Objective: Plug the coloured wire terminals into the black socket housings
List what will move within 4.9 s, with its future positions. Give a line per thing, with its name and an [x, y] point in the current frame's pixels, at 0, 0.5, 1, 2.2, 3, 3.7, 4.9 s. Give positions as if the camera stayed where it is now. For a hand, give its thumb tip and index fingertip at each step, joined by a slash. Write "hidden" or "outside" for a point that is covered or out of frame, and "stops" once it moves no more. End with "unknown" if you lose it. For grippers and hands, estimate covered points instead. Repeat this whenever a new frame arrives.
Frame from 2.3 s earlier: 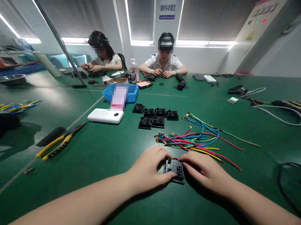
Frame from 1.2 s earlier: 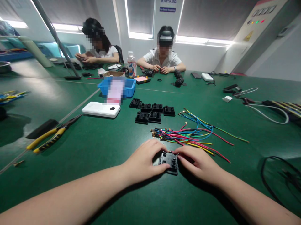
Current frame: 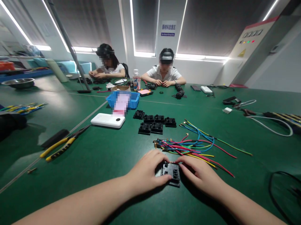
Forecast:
red wire with terminal: [174, 162] [183, 159] [183, 166] [173, 173] stops
left hand: [171, 179]/[170, 165] [171, 177]/[170, 165] [169, 174]/[171, 166] [168, 174]/[170, 171] [168, 174]/[169, 175] [168, 173]/[168, 175] [167, 171]/[168, 174]
right hand: [181, 166]/[175, 166] [185, 162]/[182, 164] [185, 169]/[181, 168] [182, 180]/[176, 176] [183, 182]/[174, 176] [182, 182]/[176, 179] [182, 182]/[173, 177]

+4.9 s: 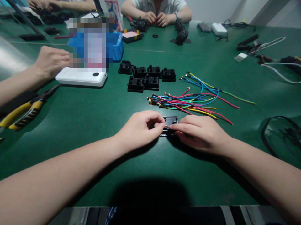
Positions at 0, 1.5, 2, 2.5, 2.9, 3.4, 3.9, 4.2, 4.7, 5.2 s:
left hand: [164, 125]/[164, 128] [81, 51]/[77, 46] [62, 22]/[53, 14] unknown
right hand: [179, 134]/[170, 130] [181, 130]/[169, 127] [180, 130]/[169, 127] [181, 129]/[169, 126] [180, 130]/[169, 127] [179, 129]/[169, 126] [179, 131]/[165, 125] stops

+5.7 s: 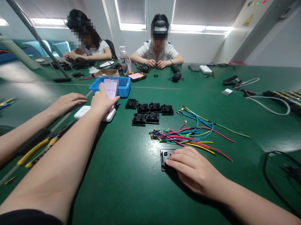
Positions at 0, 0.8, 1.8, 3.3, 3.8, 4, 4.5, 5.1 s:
black socket housing: [166, 159] [167, 159] [165, 155] [164, 153] [165, 153] [165, 152] [165, 150] [162, 148]
left hand: [121, 98]/[103, 86] [121, 98]/[103, 86] [152, 124]/[153, 116] [162, 152]/[164, 147] [162, 151]/[164, 147] [160, 149]/[163, 148] [161, 155]/[165, 155] [161, 156]/[166, 156]
right hand: [179, 170]/[166, 164] [177, 171]/[167, 167] [176, 166]/[163, 161] [174, 162]/[170, 158] [175, 162]/[170, 159] [176, 161]/[171, 157] [175, 166]/[163, 157] [173, 169]/[160, 159]

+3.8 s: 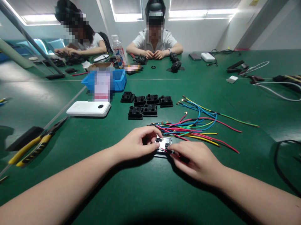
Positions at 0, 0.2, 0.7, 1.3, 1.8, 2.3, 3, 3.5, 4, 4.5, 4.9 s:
black socket housing: [163, 147] [163, 146] [163, 144] [159, 142] [155, 142] [160, 148] [157, 147] [166, 149] [168, 160] stops
red wire with terminal: [165, 150] [166, 149] hidden hidden hidden hidden hidden [183, 157] [184, 170] stops
yellow-green wire with terminal: [218, 114] [218, 114] [218, 114] [218, 114] [218, 114] [218, 114] [218, 114] [218, 114] [218, 114] [210, 111] [205, 110]
left hand: [159, 145]/[161, 141] [157, 143]/[160, 142] [157, 149]/[162, 149] [158, 150]/[164, 150] [153, 153]/[159, 151] [153, 151]/[157, 152] [156, 164]/[164, 155] [161, 160]/[167, 150] [161, 164]/[169, 158] [161, 164]/[169, 156] [159, 161]/[168, 154]
right hand: [174, 157]/[169, 153] [175, 155]/[169, 151] [174, 161]/[160, 152] [172, 164]/[158, 154] [171, 164]/[156, 153] [172, 168]/[155, 153] [171, 167]/[159, 151] [183, 137]/[178, 121] [184, 127]/[182, 117] unknown

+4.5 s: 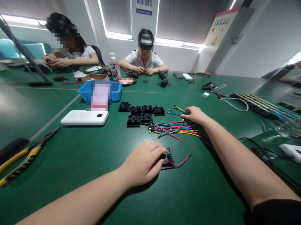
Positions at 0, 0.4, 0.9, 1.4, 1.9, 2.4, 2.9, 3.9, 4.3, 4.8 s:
black socket housing: [166, 159] [167, 158] [166, 158] [166, 159] [166, 158] [159, 155] stops
red wire with terminal: [180, 164] [179, 163] [178, 163] [178, 163] [178, 162] [174, 163] [172, 164] [167, 160] stops
yellow-green wire with terminal: [193, 118] [190, 118] [199, 109] [188, 120] [187, 120] [198, 122] [196, 124] [192, 147] [188, 149] [191, 149]
left hand: [162, 161]/[168, 155] [160, 159]/[167, 153] [160, 159]/[166, 152] [161, 159]/[167, 153] [163, 163]/[166, 153] [153, 155]/[160, 148] [154, 151]/[161, 145] [156, 155]/[159, 146] [157, 157]/[159, 147] [158, 156]/[159, 148]

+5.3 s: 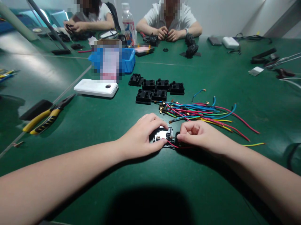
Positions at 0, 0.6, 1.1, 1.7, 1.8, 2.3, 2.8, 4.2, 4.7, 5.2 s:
red wire with terminal: [174, 146] [175, 146] [174, 144] [174, 145] [173, 145] [173, 145] [173, 144] [171, 143] [168, 141] [168, 142]
yellow-green wire with terminal: [219, 141] [217, 141] [216, 140] [215, 140] [214, 140] [214, 141] [213, 140] [210, 139] [210, 140] [205, 140]
left hand: [165, 140]/[168, 131] [164, 140]/[169, 131] [164, 138]/[169, 133] [162, 141]/[170, 137] [162, 141]/[169, 139] [162, 141]/[169, 140] [159, 139]/[169, 139] [160, 139]/[170, 140] [164, 141]/[168, 134] unknown
right hand: [174, 140]/[188, 141] [175, 141]/[188, 141] [176, 141]/[188, 142] [177, 143]/[187, 143] [176, 142]/[188, 141] [177, 143]/[188, 143] [176, 142]/[188, 142] [175, 143]/[188, 141] [168, 142]/[183, 148] [170, 143]/[183, 151]

